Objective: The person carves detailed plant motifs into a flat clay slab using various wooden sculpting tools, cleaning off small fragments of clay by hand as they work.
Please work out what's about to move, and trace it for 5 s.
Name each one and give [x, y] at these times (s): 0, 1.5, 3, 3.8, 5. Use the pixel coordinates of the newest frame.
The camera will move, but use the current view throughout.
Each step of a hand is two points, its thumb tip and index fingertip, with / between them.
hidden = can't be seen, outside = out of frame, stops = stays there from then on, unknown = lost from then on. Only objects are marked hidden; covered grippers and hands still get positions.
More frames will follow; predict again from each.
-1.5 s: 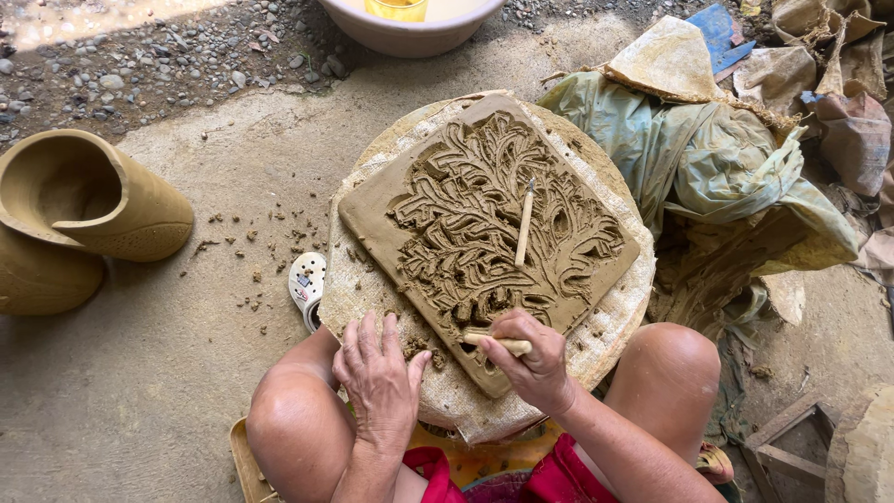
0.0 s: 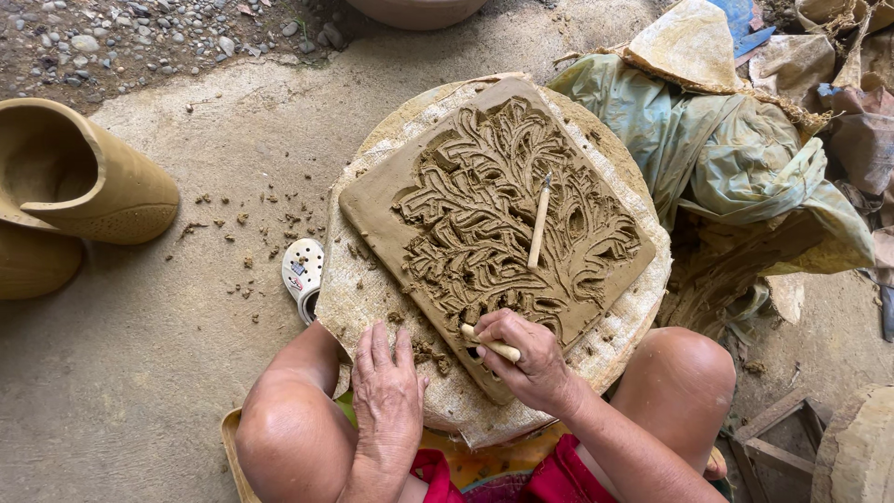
wooden carving tool: [490, 344] [518, 380] [508, 376] [505, 359] [501, 358]
left hand: [425, 380]/[401, 322] [468, 385]/[457, 372] [453, 377]/[449, 359] [416, 374]/[411, 357] [419, 374]/[413, 357]
right hand: [479, 349]/[488, 341] [513, 386]/[516, 379] [501, 389]/[504, 372] [508, 363]/[501, 363] [499, 367]/[501, 364]

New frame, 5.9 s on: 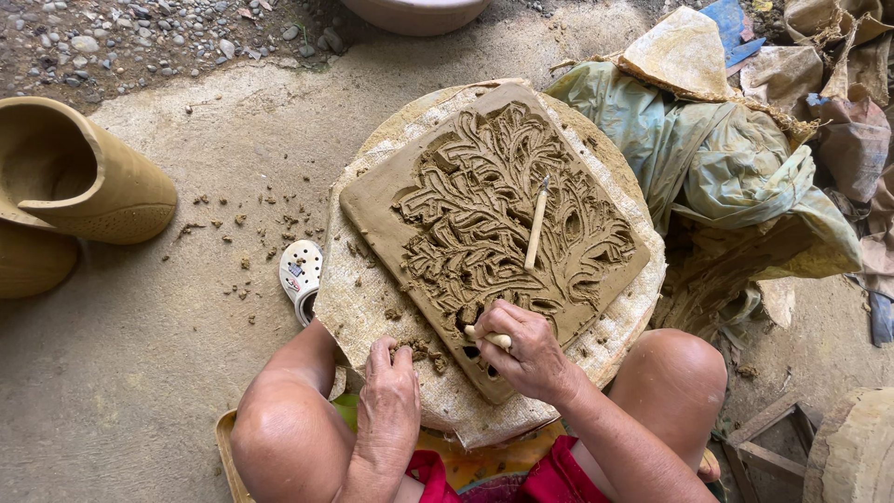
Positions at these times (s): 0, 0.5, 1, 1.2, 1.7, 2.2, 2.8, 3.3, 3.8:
wooden carving tool: [487, 337] [504, 374] [498, 349] [497, 348] [495, 354] [516, 336] [534, 331] [508, 328] [518, 321]
left hand: [413, 374]/[406, 354] [469, 388]/[460, 368] [404, 359]/[410, 344] [417, 358]/[414, 353] [421, 358]/[416, 348] [410, 358]/[419, 338] [421, 366]/[426, 351] [438, 351]/[455, 330] [445, 350]/[460, 328]
right hand: [486, 341]/[485, 337] [499, 393]/[497, 383] [494, 351]/[495, 350] [492, 350]/[493, 350] [490, 358]/[491, 356] [507, 335]/[509, 343] [535, 326]/[533, 337] [504, 324]/[506, 330] [526, 314]/[525, 317]

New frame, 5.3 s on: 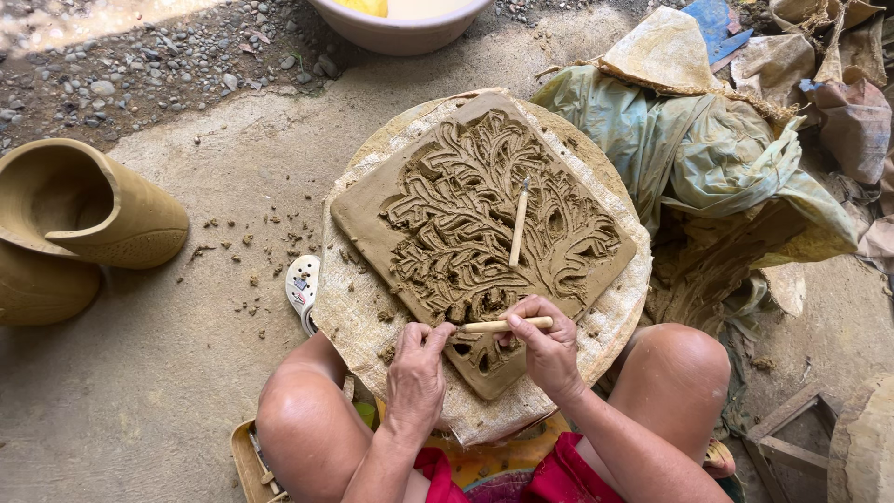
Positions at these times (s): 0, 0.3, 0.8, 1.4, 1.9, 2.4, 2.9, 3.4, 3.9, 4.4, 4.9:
wooden carving tool: [503, 324] [482, 393] [485, 391] [620, 320] [650, 309] [647, 313] [675, 294] [652, 305] [648, 307] stops
carved clay slab: [483, 239] [483, 239] [483, 239] [494, 254] [493, 250] [491, 254] [502, 259] [513, 259] stops
round sack-covered turntable: [482, 264] [482, 264] [482, 264] [493, 276] [491, 277] [486, 281] [491, 285] [497, 280] stops
left hand: [433, 342]/[450, 327] [448, 400]/[441, 386] [443, 384]/[439, 392] [384, 332]/[389, 325] [406, 318]/[406, 310] [405, 314]/[380, 299] [388, 297]/[377, 294] [393, 305]/[378, 299] [410, 303]/[397, 294] [412, 311]/[401, 301] [412, 307]/[389, 292]
right hand: [512, 319]/[511, 323] [483, 397]/[486, 396] [533, 384]/[508, 347] [635, 339]/[620, 327] [659, 311]/[643, 292] [658, 316]/[642, 299] [662, 292]/[661, 282] [645, 295]/[644, 286] [637, 298]/[639, 287] stops

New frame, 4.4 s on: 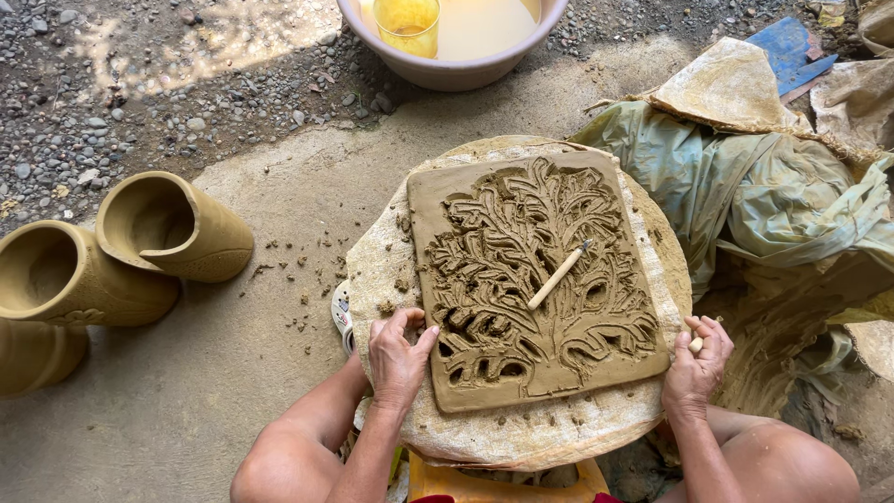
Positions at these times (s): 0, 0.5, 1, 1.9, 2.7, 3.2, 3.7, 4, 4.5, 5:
wooden carving tool: [696, 344] [695, 341] [698, 338] [722, 343] [475, 333] [494, 308] [528, 296] [529, 265] [494, 282] [494, 282]
wooden carving tool: [557, 277] [557, 277] [557, 277] [557, 277] [557, 277] [557, 277] [557, 277] [557, 277] [553, 275] [580, 269]
carved clay slab: [535, 284] [535, 284] [534, 282] [533, 287] [507, 280] stops
round sack-covered turntable: [520, 300] [519, 301] [519, 299] [518, 307] [492, 297] stops
left hand: [436, 333]/[425, 321] [434, 329]/[414, 312] [430, 312]/[408, 302] [404, 319]/[393, 343] [382, 317]/[384, 292] [451, 320]/[455, 314] [426, 306]/[429, 324] [374, 293]/[362, 312] [392, 297]/[372, 264] [386, 282]/[380, 295]
right hand: [681, 333]/[684, 320] [682, 331]/[685, 319] [684, 329]/[687, 317] [713, 325]/[709, 317] [476, 332]/[483, 335] [522, 303]/[517, 299] [586, 284]/[570, 295] [526, 293]/[521, 291] [548, 290]/[536, 271] [586, 262]/[582, 262]

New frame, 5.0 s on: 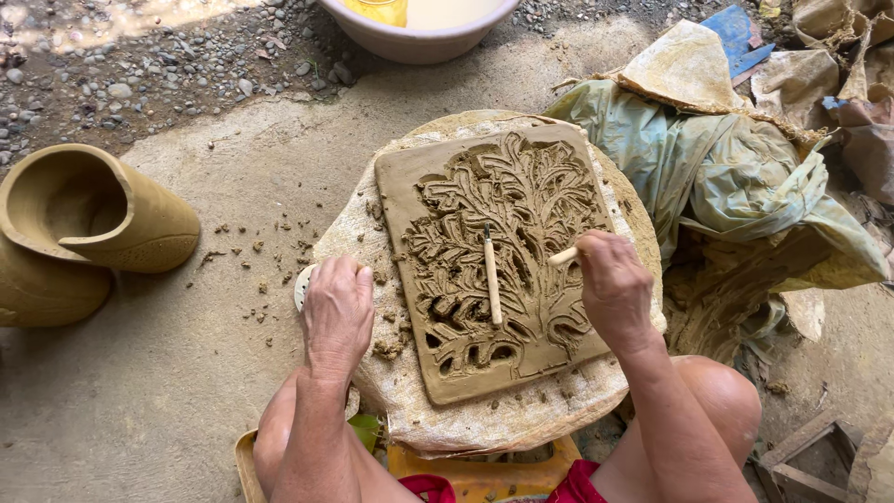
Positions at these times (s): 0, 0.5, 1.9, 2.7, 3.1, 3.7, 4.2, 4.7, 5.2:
wooden carving tool: [567, 254] [532, 297] [472, 304] [464, 300] [461, 307] [465, 300] stops
left hand: [372, 271]/[365, 285] [444, 296]/[473, 311] [383, 314]/[372, 318] [397, 315]/[377, 307] stops
right hand: [575, 248]/[572, 248] [530, 306]/[525, 293] [453, 311]/[461, 313] [443, 308]/[456, 305] [443, 314]/[453, 310] [445, 307]/[454, 305] stops

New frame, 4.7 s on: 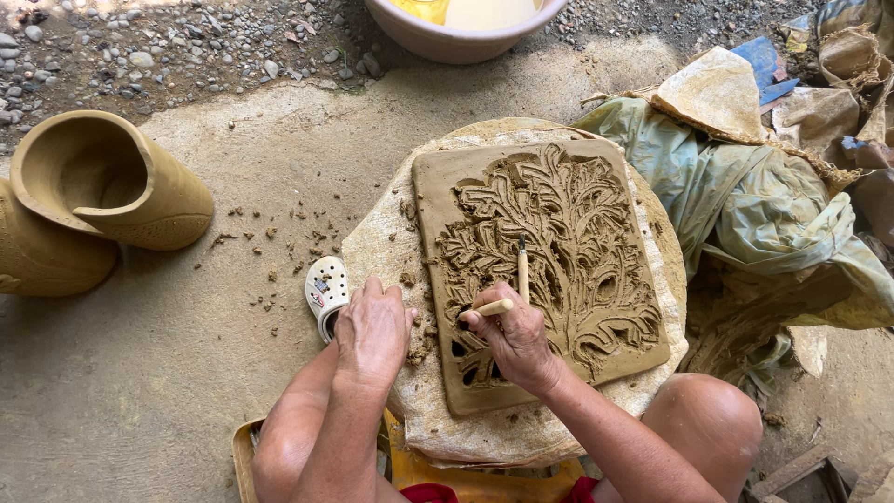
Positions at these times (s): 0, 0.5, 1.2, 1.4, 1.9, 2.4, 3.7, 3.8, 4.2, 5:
wooden carving tool: [487, 309] [492, 307] [487, 310] [483, 315] [480, 324] [513, 299] [513, 307] [526, 305] [507, 310] [510, 310]
left hand: [413, 318]/[392, 306] [415, 316]/[392, 305] [409, 312]/[393, 302] [410, 313]/[391, 304] [411, 309]/[390, 305] [462, 319]/[446, 289] [471, 329]/[470, 313] [472, 321]/[464, 312] [449, 323]/[451, 321] [428, 330]/[425, 325]
right hand: [467, 313]/[476, 312] [469, 312]/[479, 311] [466, 315]/[476, 314] [461, 320]/[474, 318] [460, 327]/[472, 324] [500, 305]/[497, 302] [503, 310]/[499, 306] [512, 309]/[509, 307] [492, 304]/[496, 314] [489, 309]/[492, 316]

